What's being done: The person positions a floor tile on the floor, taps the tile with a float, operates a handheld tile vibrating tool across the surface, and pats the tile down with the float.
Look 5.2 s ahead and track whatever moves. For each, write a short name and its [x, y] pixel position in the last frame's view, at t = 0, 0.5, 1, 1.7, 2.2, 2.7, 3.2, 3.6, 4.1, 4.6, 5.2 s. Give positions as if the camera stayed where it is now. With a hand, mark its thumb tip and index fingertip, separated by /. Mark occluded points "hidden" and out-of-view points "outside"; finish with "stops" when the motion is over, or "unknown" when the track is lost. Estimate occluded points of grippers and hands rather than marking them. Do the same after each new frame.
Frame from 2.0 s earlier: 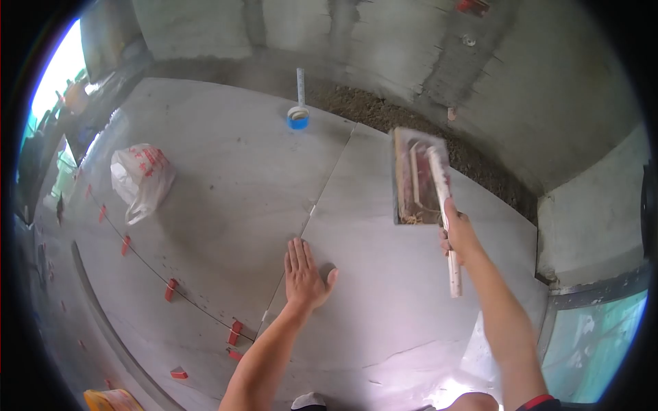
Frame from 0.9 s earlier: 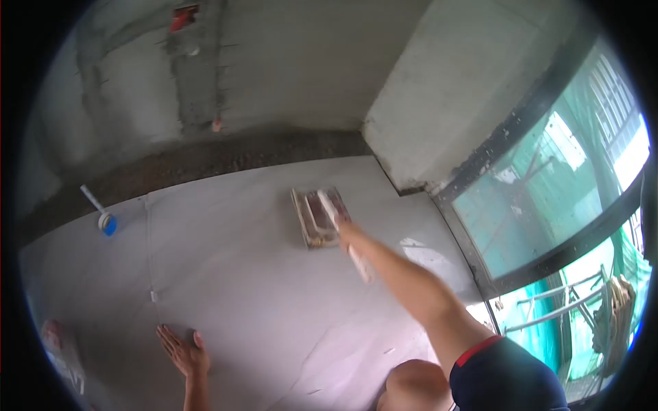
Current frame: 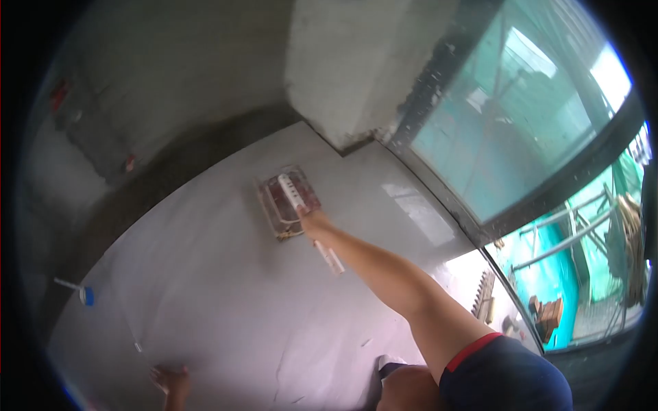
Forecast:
rubber float with white handle: [288, 202] [338, 206] [401, 205] [399, 189] [374, 213] [387, 232] [398, 217] [369, 258] [298, 283] [245, 343] outside
left hand: [187, 365]/[162, 362] [272, 319]/[244, 309] [273, 319]/[244, 309] [275, 321]/[246, 309] [275, 322]/[246, 311] [277, 324]/[249, 313] [282, 329]/[251, 315] [301, 341]/[269, 328] [226, 400]/outside outside outside
right hand: [299, 205]/[309, 213] [379, 223]/[375, 241] [424, 224]/[417, 240] [419, 199]/[414, 215] [397, 215]/[396, 230] [418, 240]/[413, 254] [421, 219]/[418, 240] [398, 266]/[401, 283] [340, 319]/[348, 324] [265, 366]/[280, 363] outside

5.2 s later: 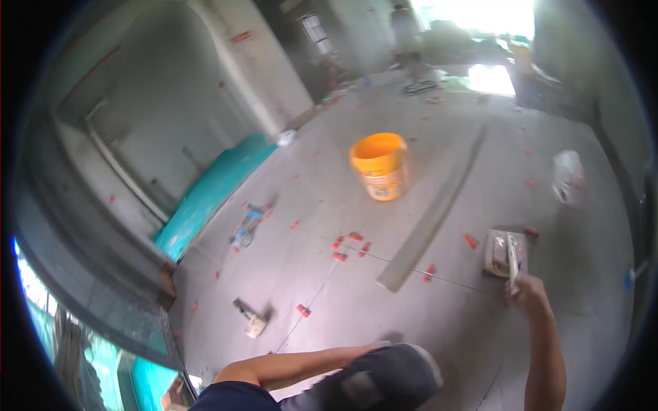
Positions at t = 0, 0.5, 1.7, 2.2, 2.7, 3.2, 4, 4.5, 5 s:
rubber float with white handle: [507, 254] [482, 234] [482, 234] [482, 234] [482, 234] [482, 234] hidden hidden hidden
gray and blue tile vibrating tool: [249, 223] [249, 223] [265, 213] [275, 222] [328, 226] outside hidden outside outside
left hand: [390, 360]/[397, 366] [325, 288]/[326, 296] [257, 238]/[247, 230] [276, 257]/[263, 255] [334, 276]/[330, 267] [502, 395]/[510, 397] outside outside outside
right hand: [516, 279]/[513, 284] [443, 356]/[445, 359] [308, 271]/[313, 260] [309, 270]/[313, 258] [409, 286]/[422, 274] [478, 407]/[491, 408] outside outside outside

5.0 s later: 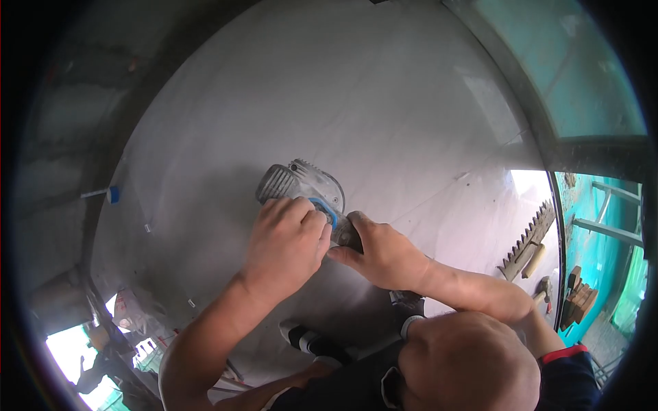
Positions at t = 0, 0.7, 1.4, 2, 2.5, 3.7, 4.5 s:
left hand: [325, 230]/[316, 229] [321, 219]/[323, 210] [316, 218]/[319, 211] [315, 220]/[318, 212] [325, 239]/[323, 228] [321, 222]/[321, 214] [292, 264]/[287, 237]

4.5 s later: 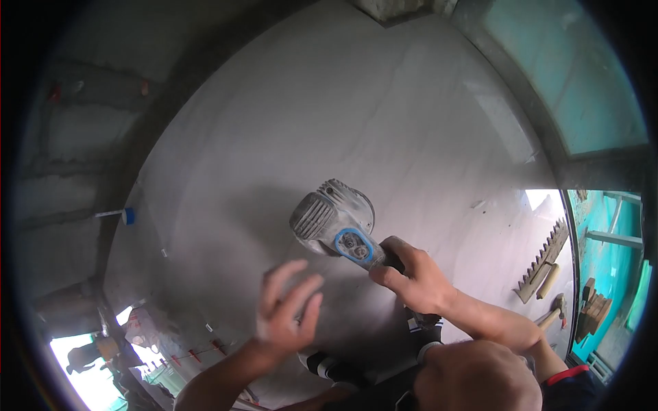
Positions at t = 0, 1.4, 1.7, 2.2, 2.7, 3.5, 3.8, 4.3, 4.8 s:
gray and blue tile vibrating tool: [350, 241] [377, 254] [380, 254] [376, 250] [375, 245] [374, 245] [373, 245] [364, 240] [251, 220]
left hand: [318, 301]/[313, 277] [347, 258]/[325, 210] [350, 260]/[330, 213] [351, 256]/[330, 212] [351, 254]/[330, 208] [350, 250]/[328, 208] [348, 252]/[328, 208] [338, 236]/[318, 208] [230, 208]/[232, 220]
right hand: [380, 273]/[382, 262] [385, 263]/[375, 268] [386, 265]/[379, 271] [387, 260]/[383, 270] [388, 255]/[384, 266] [386, 254]/[383, 266] [385, 254]/[383, 267] [367, 255]/[380, 263] [249, 218]/[283, 213]

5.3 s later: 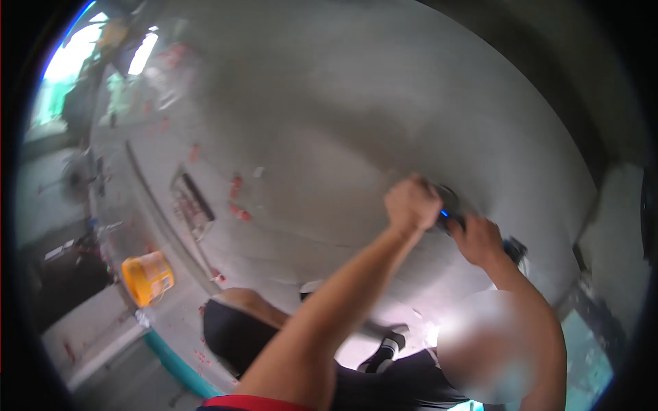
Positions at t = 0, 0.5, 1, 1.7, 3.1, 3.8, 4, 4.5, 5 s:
gray and blue tile vibrating tool: [443, 212] [444, 204] [450, 133] [428, 41] [523, 262] [514, 304] [507, 313] [527, 307] [562, 296]
left hand: [426, 185]/[423, 191] [426, 176]/[421, 180] [432, 102]/[427, 108] [407, 20]/[403, 28] [533, 236]/[525, 233] [529, 285]/[524, 279] [523, 294]/[518, 288] [542, 290]/[539, 283] [575, 282]/[571, 273]
right hand: [452, 222]/[464, 225] [451, 213]/[466, 213] [458, 138]/[474, 149] [435, 39]/[452, 57] [532, 274]/[511, 286] [517, 315]/[497, 319] [510, 322]/[491, 326] [530, 317]/[512, 320] [565, 305]/[549, 309]

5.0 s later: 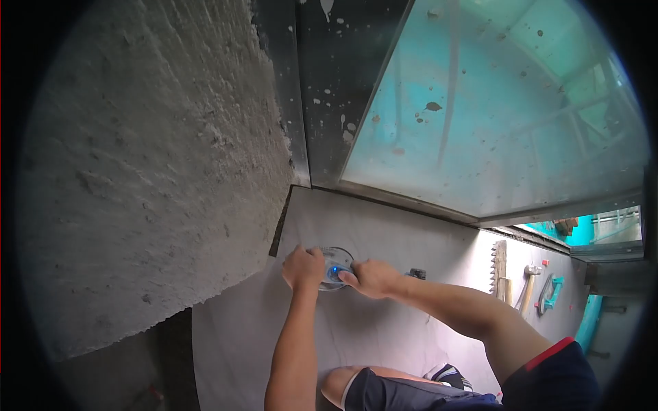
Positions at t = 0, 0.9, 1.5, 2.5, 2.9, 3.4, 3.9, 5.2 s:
gray and blue tile vibrating tool: [335, 270] [388, 289] [347, 326] [235, 319] [357, 358] [374, 362] [387, 352] [354, 263]
left hand: [310, 250]/[305, 255] [368, 270]/[362, 277] [317, 315]/[313, 317] [209, 305]/[212, 307] [327, 350]/[325, 352] [349, 354]/[346, 358] [362, 341]/[356, 345] [335, 236]/[327, 241]
right hand: [342, 275]/[359, 278] [399, 295]/[408, 296] [353, 332]/[367, 326] [235, 326]/[258, 323] [362, 364]/[375, 354] [385, 366]/[392, 358] [398, 357]/[404, 349] [363, 271]/[374, 276]

